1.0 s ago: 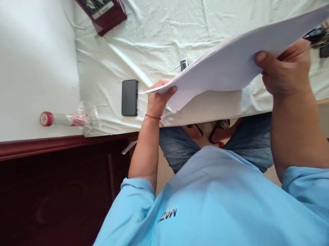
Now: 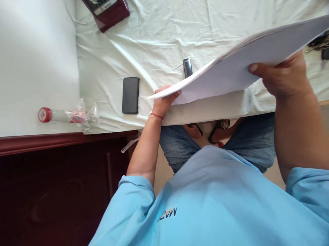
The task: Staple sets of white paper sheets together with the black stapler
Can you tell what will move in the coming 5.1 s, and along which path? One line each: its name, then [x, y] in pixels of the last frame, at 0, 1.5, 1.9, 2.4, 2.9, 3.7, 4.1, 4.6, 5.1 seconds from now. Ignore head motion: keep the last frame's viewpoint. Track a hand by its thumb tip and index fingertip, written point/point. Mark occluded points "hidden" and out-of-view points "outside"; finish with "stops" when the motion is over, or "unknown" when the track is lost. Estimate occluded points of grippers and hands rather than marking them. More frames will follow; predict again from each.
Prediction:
stack of white paper sheets: [229, 70] [230, 120] [229, 122] [233, 119] [232, 122] [234, 126] [240, 130] [230, 111] [218, 109]
right hand: [248, 71]/[258, 51] [240, 107]/[242, 110] [241, 102]/[243, 108] [251, 95]/[248, 96] [258, 96]/[254, 97] [254, 102]/[251, 104] [255, 105]/[253, 107] [257, 89]/[255, 90] unknown

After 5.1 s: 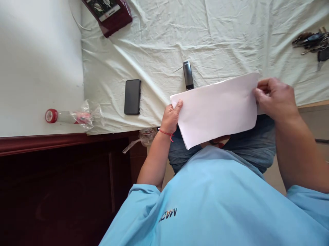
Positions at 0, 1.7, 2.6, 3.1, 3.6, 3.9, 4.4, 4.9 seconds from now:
stack of white paper sheets: [217, 110] [223, 110] [231, 108] [231, 107] [241, 117] [236, 108] [233, 112] [234, 115]
black stapler: [188, 75] [188, 75] [188, 75] [187, 74] [185, 78] [181, 80] [184, 76] [194, 72]
left hand: [184, 99]/[187, 106] [187, 92]/[190, 102] [187, 90]/[187, 96] [184, 99]/[193, 83] [184, 97]/[179, 84] [174, 94]/[171, 90] [189, 80]/[178, 81] [199, 78]/[188, 73]

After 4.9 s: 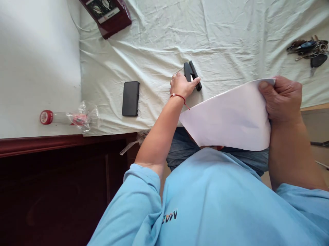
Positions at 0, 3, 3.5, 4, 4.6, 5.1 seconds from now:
stack of white paper sheets: [231, 118] [215, 82] [216, 80] [215, 80] [214, 81] [212, 82]
left hand: [197, 80]/[187, 75] [181, 111]/[175, 113] [182, 113]/[178, 111] [173, 105]/[171, 116] [176, 105]/[173, 112] [170, 102]/[168, 115]
right hand: [258, 85]/[266, 96] [250, 73]/[251, 77] [252, 72]/[253, 75] unknown

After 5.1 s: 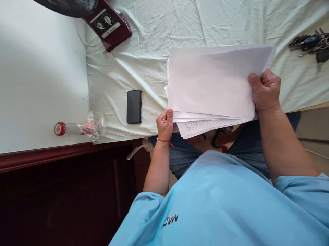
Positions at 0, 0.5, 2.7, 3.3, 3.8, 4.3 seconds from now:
stack of white paper sheets: [212, 85] [214, 84] [209, 82] [200, 86] [200, 72] [218, 77]
left hand: [172, 108]/[170, 120] [173, 109]/[171, 110] unknown
right hand: [250, 76]/[247, 71] [250, 76]/[248, 70] [257, 73]/[253, 60] [239, 78]/[239, 63] [236, 68]/[241, 60] [249, 75]/[247, 62]

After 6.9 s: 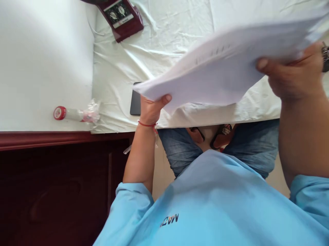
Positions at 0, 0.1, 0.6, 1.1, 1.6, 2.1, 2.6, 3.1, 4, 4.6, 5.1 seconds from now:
stack of white paper sheets: [216, 70] [215, 74] [211, 81] [221, 91] [228, 81] [213, 70] [225, 98] [226, 106] [227, 103] [227, 102] [227, 96]
left hand: [170, 97]/[164, 84] [175, 101]/[170, 90] [177, 102]/[173, 95] [179, 105]/[180, 102] [181, 106]/[181, 100] [175, 97]/[176, 95] [178, 95]/[176, 92] [186, 103]/[187, 101] [182, 102]/[182, 107] [183, 100]/[184, 102] [182, 92]/[185, 92]
right hand: [254, 68]/[259, 51] [246, 79]/[249, 64] [236, 91]/[237, 71] unknown

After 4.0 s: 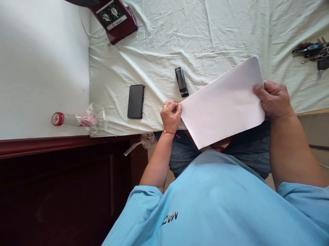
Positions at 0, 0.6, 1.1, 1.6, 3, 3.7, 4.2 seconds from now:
stack of white paper sheets: [224, 105] [224, 103] [224, 97] [225, 100] [216, 91] [211, 91] [212, 89]
left hand: [179, 104]/[179, 110] [180, 102]/[181, 104] [178, 94]/[181, 94] [179, 92]/[176, 87] [170, 110]/[178, 108] [181, 114]/[175, 113] [183, 115]/[178, 112]
right hand: [252, 88]/[254, 95] [252, 86]/[251, 90] [250, 81]/[250, 84] [253, 88]/[262, 94] [249, 81]/[258, 93] [246, 81]/[248, 88] [250, 80]/[253, 89]

